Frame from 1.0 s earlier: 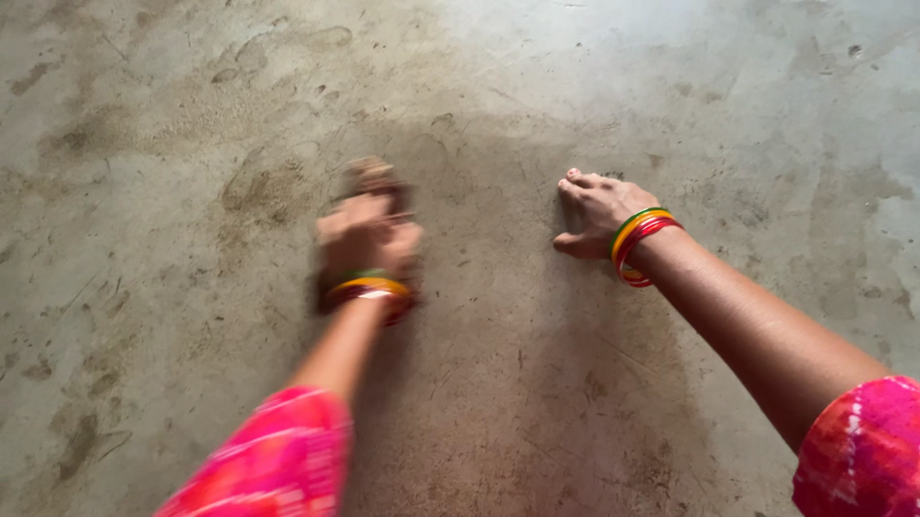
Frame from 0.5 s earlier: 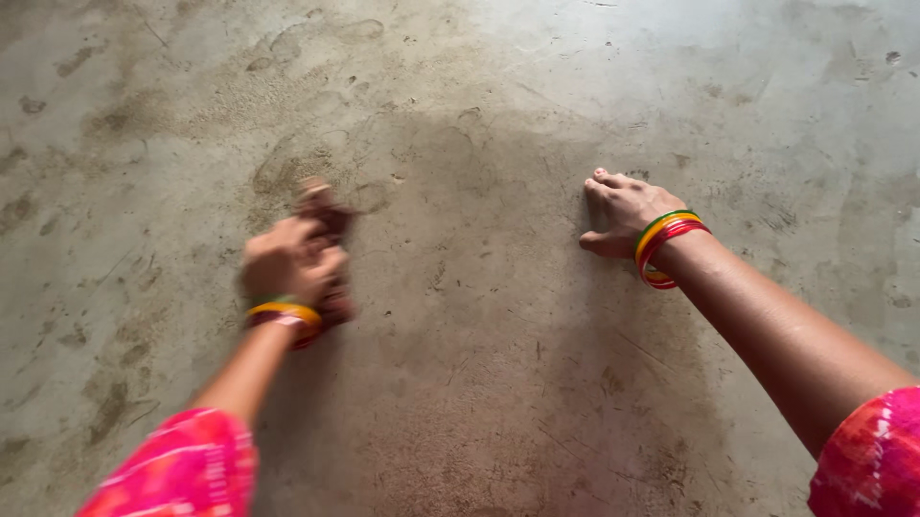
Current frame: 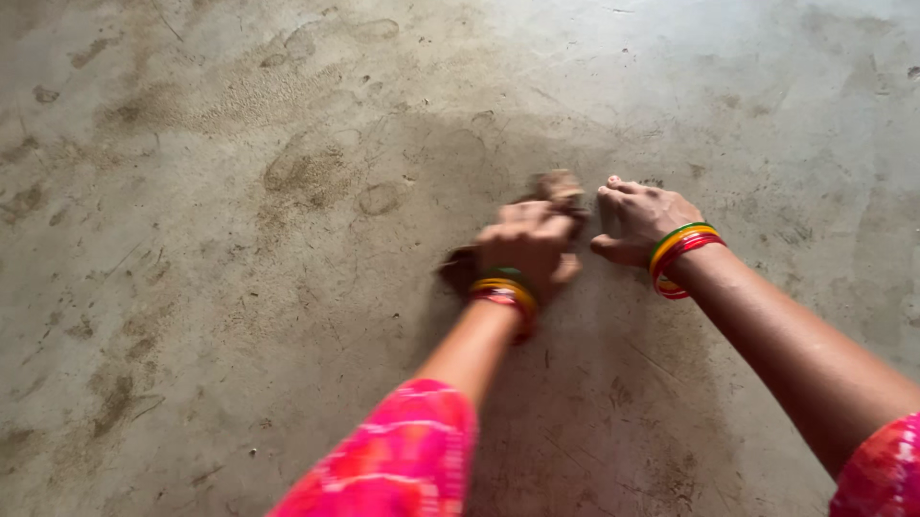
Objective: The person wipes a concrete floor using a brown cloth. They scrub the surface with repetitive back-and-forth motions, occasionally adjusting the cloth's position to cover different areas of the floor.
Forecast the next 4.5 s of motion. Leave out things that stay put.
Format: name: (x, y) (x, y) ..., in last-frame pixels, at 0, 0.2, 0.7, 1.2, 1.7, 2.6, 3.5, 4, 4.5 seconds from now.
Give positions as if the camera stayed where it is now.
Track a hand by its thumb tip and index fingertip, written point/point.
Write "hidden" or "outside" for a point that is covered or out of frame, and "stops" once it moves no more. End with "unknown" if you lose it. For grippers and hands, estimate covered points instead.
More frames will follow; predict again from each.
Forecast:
brown cloth: (525, 234) (496, 231) (329, 237) (389, 220) (474, 212) (491, 180) (349, 206) (271, 220) (452, 165)
left hand: (550, 256)/(539, 230) (509, 244)/(496, 221) (368, 229)/(351, 214) (405, 217)/(391, 193) (507, 225)/(499, 197) (518, 205)/(526, 174) unknown
right hand: (595, 243)/(601, 192) (602, 242)/(605, 199) (597, 240)/(607, 200) (597, 249)/(601, 195) (600, 239)/(609, 198) (597, 242)/(610, 198) (596, 229)/(627, 221) (599, 232)/(613, 202) (598, 240)/(609, 195)

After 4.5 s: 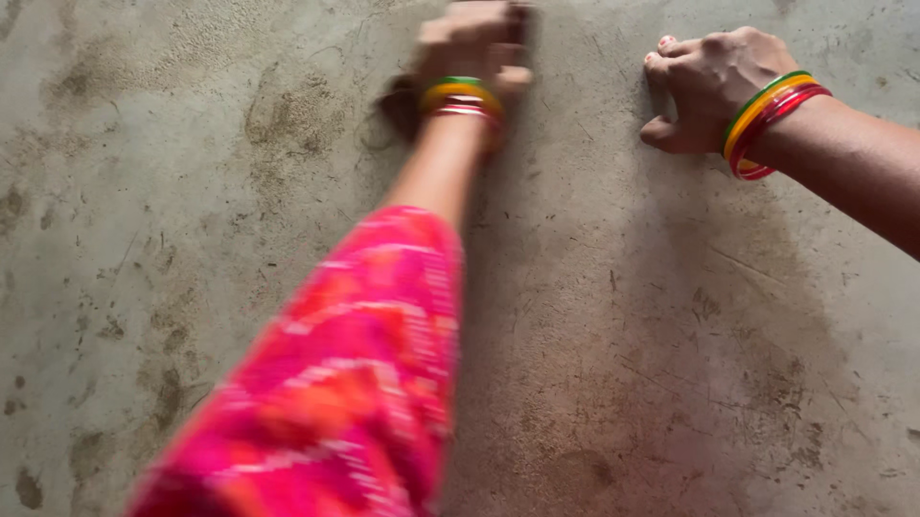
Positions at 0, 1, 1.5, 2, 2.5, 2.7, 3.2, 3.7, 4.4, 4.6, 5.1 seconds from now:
brown cloth: (457, 65) (456, 83) (218, 236) (578, 98) (230, 266) (422, 181) (326, 185) (433, 139) (501, 177) (761, 68) (515, 216)
left hand: (506, 65)/(489, 26) (495, 86)/(470, 65) (242, 204)/(209, 189) (631, 122)/(622, 60) (262, 232)/(231, 222) (451, 158)/(434, 156) (345, 182)/(318, 158) (506, 106)/(450, 96) (420, 143)/(409, 152) (501, 118)/(468, 92) (409, 154)/(381, 127)
right hand: (652, 125)/(661, 64) (651, 130)/(655, 64) (652, 130)/(656, 51) (666, 117)/(650, 63) (669, 124)/(663, 63) (671, 116)/(671, 73) (672, 118)/(661, 61) (662, 97)/(667, 44) (489, 174)/(466, 113) (758, 27)/outside (500, 208)/(473, 173)

